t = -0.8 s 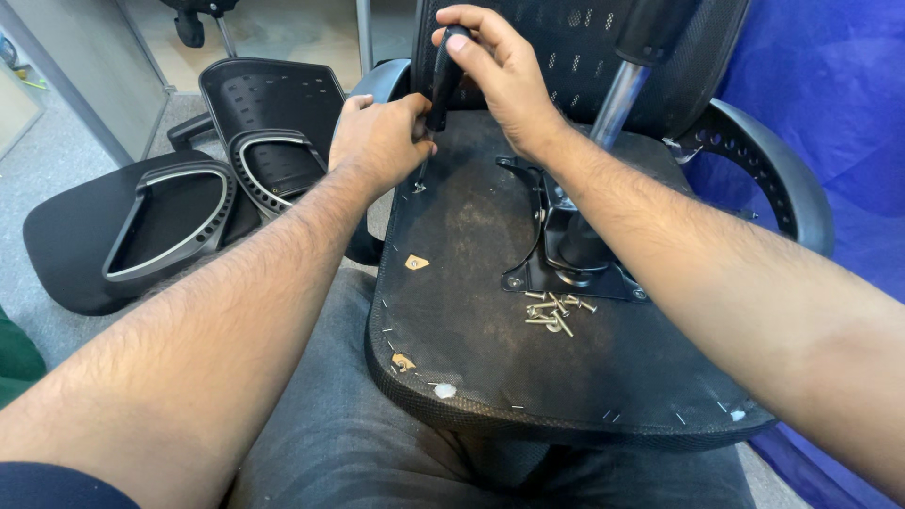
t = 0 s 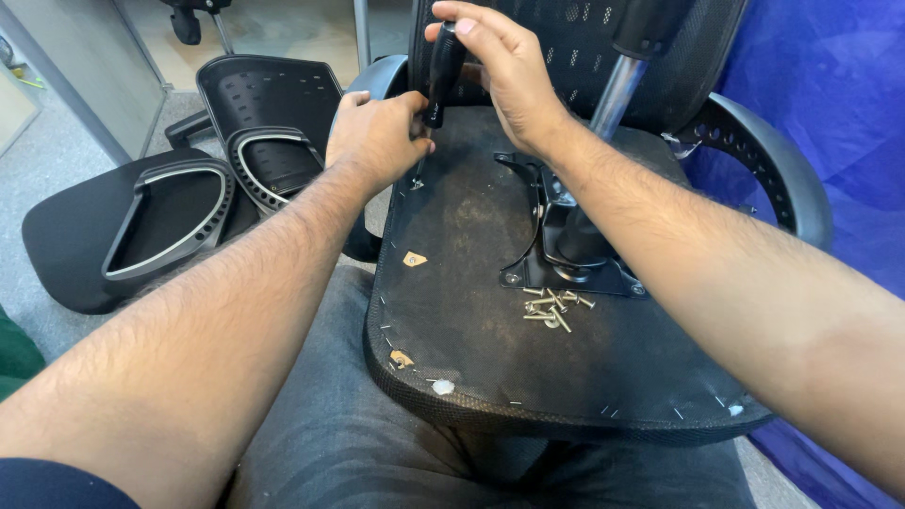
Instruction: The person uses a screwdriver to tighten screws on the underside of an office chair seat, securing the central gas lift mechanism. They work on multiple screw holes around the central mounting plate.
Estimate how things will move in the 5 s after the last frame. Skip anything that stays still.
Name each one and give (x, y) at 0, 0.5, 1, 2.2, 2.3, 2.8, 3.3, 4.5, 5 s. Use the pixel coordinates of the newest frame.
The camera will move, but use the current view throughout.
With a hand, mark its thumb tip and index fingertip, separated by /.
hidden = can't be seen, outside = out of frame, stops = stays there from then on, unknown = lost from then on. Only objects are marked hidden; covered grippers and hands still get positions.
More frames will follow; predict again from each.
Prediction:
left hand: (433, 146)/(427, 114) (434, 145)/(426, 116) (438, 144)/(428, 127) (437, 144)/(427, 118) (438, 144)/(426, 118) (438, 141)/(425, 123) (438, 143)/(423, 130) stops
right hand: (460, 33)/(439, 13) (460, 35)/(440, 10) (459, 27)/(440, 10) (448, 37)/(438, 10) (450, 36)/(440, 4) (447, 39)/(444, 8) (450, 46)/(440, 12) (461, 27)/(434, 14) (442, 45)/(435, 11)

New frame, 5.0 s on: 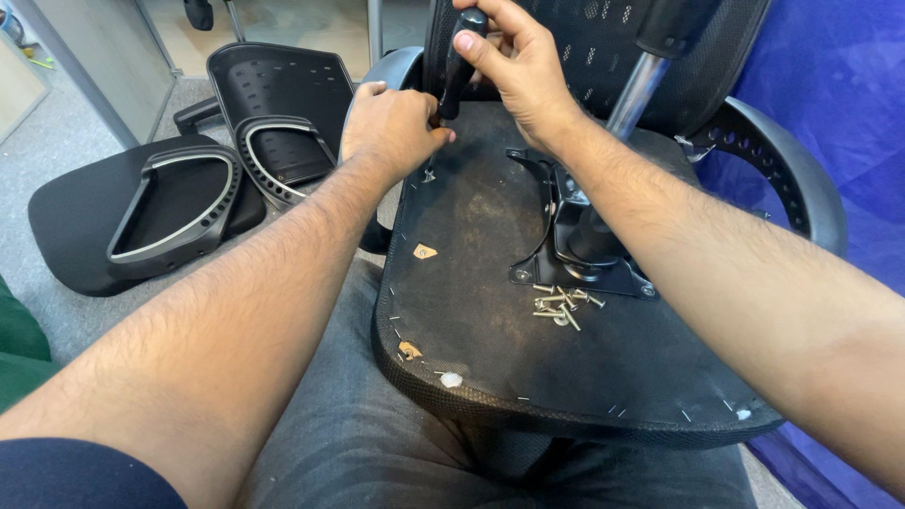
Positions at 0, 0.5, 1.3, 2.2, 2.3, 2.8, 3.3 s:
left hand: (455, 135)/(434, 129) (454, 135)/(434, 131) (453, 139)/(444, 104) (454, 138)/(439, 122) stops
right hand: (464, 38)/(457, 3) (481, 32)/(462, 5) (480, 30)/(466, 23) (484, 31)/(467, 3) (473, 35)/(462, 3) (479, 34)/(472, 2) (470, 38)/(464, 3)

